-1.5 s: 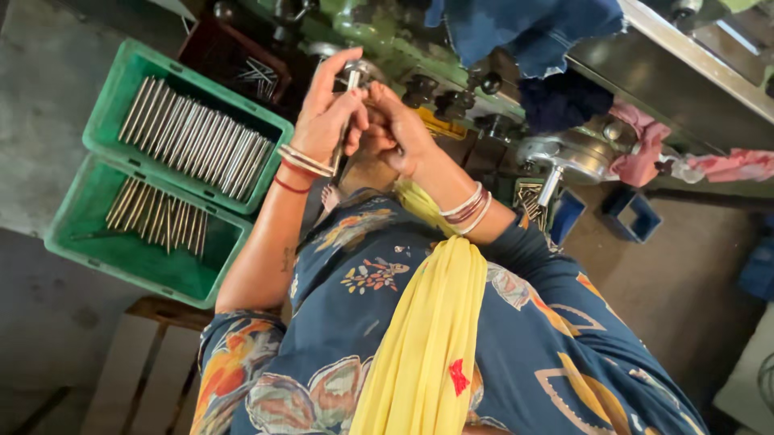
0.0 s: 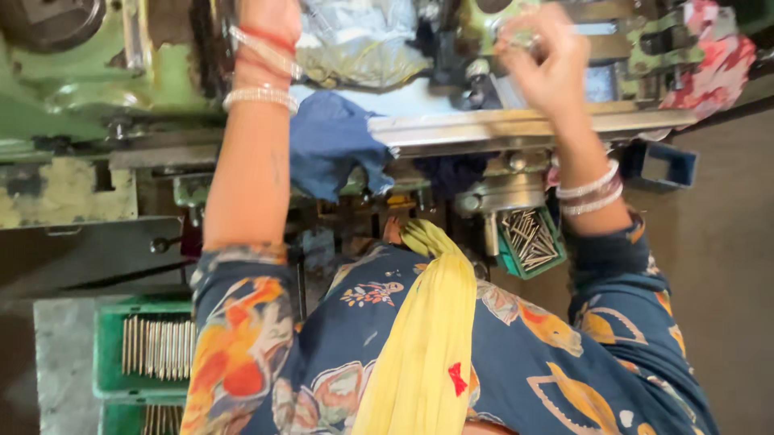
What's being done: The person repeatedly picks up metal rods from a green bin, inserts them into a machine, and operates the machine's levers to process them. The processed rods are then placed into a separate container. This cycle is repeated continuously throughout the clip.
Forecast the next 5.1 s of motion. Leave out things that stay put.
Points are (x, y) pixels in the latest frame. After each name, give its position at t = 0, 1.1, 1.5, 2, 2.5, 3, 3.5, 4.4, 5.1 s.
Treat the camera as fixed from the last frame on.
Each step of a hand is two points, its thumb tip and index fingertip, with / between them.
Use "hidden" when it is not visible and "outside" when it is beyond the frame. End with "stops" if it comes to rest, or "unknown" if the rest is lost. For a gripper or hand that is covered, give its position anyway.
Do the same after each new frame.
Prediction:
steel rod: hidden (361, 16) (360, 16) (360, 16) (359, 17) (359, 18) outside (245, 269) (290, 251)
metal ring clamp (lathe dog): hidden hidden hidden hidden hidden hidden outside (259, 251) (291, 233)
steel lever with black knob: hidden outside outside outside (569, 12) outside outside hidden hidden
small metal key wrench: hidden hidden hidden hidden hidden hidden hidden (279, 241) (313, 221)
right hand: (513, 56)/(516, 46) (576, 17)/(571, 10) outside outside (577, 21)/(577, 11) (698, 128)/(691, 125) (578, 168)/(580, 159) (282, 234)/(281, 244) (315, 215)/(317, 220)

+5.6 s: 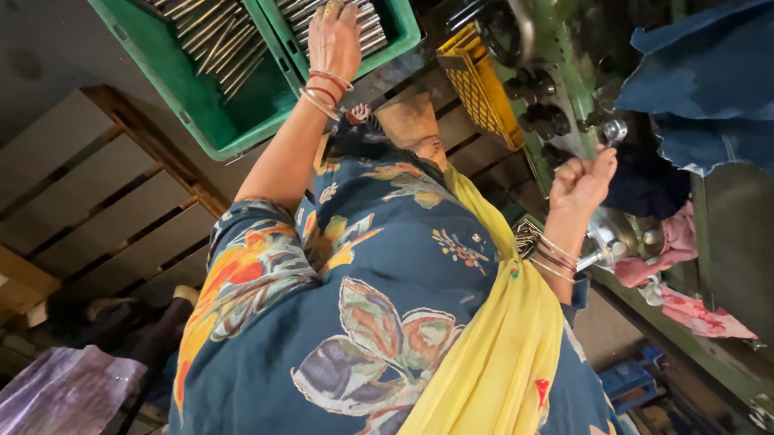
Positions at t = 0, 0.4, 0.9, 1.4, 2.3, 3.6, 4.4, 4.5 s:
steel rod: hidden hidden (230, 65) outside (511, 83) outside outside outside
metal ring clamp (lathe dog): (614, 130) (635, 146) (615, 130) (517, 23) (510, 85) outside outside outside
small metal key wrench: (603, 149) (622, 164) (603, 149) (519, 47) (501, 93) (575, 236) outside outside
left hand: (357, 19)/(357, 7) (227, 33)/(212, 19) (254, 70)/(249, 64) outside (516, 114)/(535, 95) outside/(415, 6) outside outside
right hand: (616, 151)/(603, 152) (631, 167)/(619, 167) (617, 149)/(605, 152) (534, 42)/(524, 50) (513, 84)/(499, 101) (578, 222)/(576, 223) outside outside

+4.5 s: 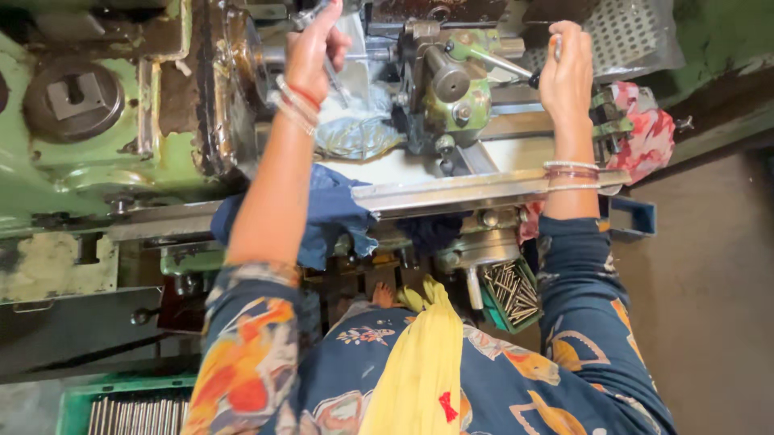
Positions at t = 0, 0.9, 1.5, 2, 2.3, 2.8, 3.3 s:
steel rod: (363, 52) (358, 66) (363, 66) (359, 65) (353, 65) (349, 64) (356, 88)
steel rod: (334, 80) (365, 94) (370, 79) (365, 79) (360, 81) (338, 56) (344, 74)
metal ring clamp (lathe dog): hidden (326, 66) (317, 56) (315, 53) (315, 52) (308, 49) hidden
metal ring clamp (lathe dog): (307, 19) hidden hidden hidden hidden hidden (307, 70)
small metal key wrench: (556, 47) (531, 79) (535, 79) (534, 78) (533, 78) (521, 95) (539, 71)
left hand: outside/(342, 29) (327, 46)/(333, 64) (318, 36)/(325, 50) (317, 36)/(320, 49) (318, 35)/(329, 46) (300, 20)/(316, 25) (302, 51)/(318, 61)
right hand: (559, 34)/(555, 23) (534, 80)/(528, 73) (539, 86)/(532, 74) (537, 84)/(530, 71) (532, 78)/(529, 73) (524, 98)/(526, 88) (532, 70)/(528, 75)

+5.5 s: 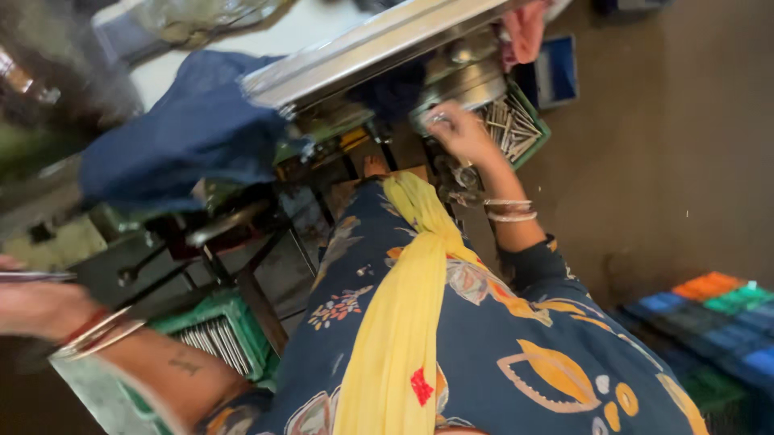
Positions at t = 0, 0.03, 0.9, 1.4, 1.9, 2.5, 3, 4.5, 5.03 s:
steel rod: (54, 278) (52, 283) (230, 275) (238, 254) (206, 346) hidden hidden hidden hidden
steel rod: hidden hidden hidden hidden hidden hidden (233, 403) (224, 237) (219, 276)
metal ring clamp (lathe dog): hidden hidden (254, 242) (297, 110) (351, 68) (307, 69) (283, 142) (234, 221) (220, 275)
small metal key wrench: (438, 120) (415, 130) (268, 230) hidden hidden (327, 81) hidden hidden (321, 178)
right hand: (437, 126)/(433, 120) (415, 135)/(411, 131) (252, 222)/(263, 230) (298, 114)/(298, 116) (365, 69)/(359, 78) (320, 69)/(324, 77) (296, 142)/(303, 146) (256, 202)/(276, 229) (317, 174)/(318, 180)

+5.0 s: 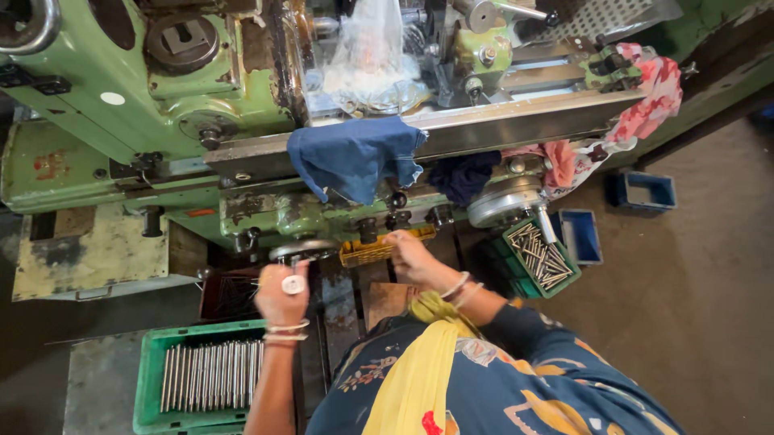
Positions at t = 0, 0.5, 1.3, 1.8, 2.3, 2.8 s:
steel rod: (291, 285) (266, 305) (350, 158) (399, 73) (390, 58) (390, 49)
metal ring clamp (lathe dog): (293, 285) (264, 311) (325, 147) (361, 50) hidden hidden
metal ring clamp (lathe dog): hidden hidden hidden (333, 40) (350, 32) (349, 28)
steel lever with black knob: (525, 11) (525, 11) (525, 11) (520, 24) stops
small metal key wrench: (389, 242) (458, 210) outside (547, 19) (543, 26) (544, 27)
left hand: (304, 264)/(291, 283) (277, 290)/(266, 314) unknown
right hand: (387, 237)/(387, 243) (453, 211)/(451, 218) outside (545, 20)/(540, 12) (543, 25)/(537, 20) (545, 27)/(536, 22)

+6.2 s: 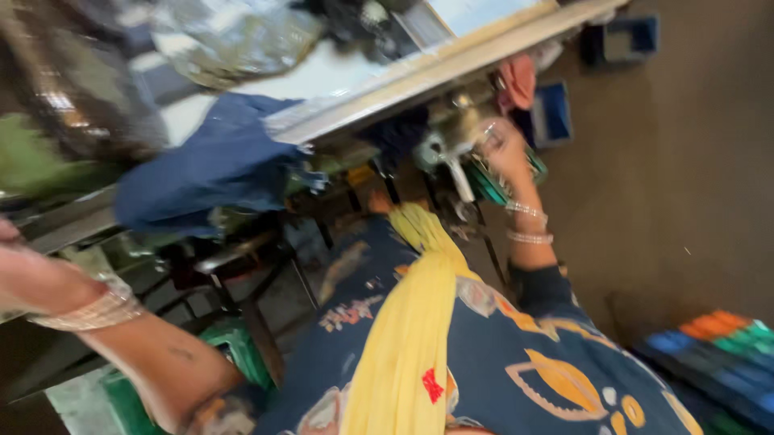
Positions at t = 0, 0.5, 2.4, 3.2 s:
steel rod: hidden hidden (271, 403) (176, 336)
metal ring clamp (lathe dog): hidden (248, 238) (351, 116) (264, 209)
small metal key wrench: hidden (268, 226) (367, 129) (281, 212)
left hand: outside (250, 243)/(227, 239) (270, 394)/(270, 396) (186, 341)/(192, 331)
right hand: (484, 137)/(480, 122) (270, 214)/(268, 223) (370, 123)/(375, 128) (284, 208)/(287, 213)

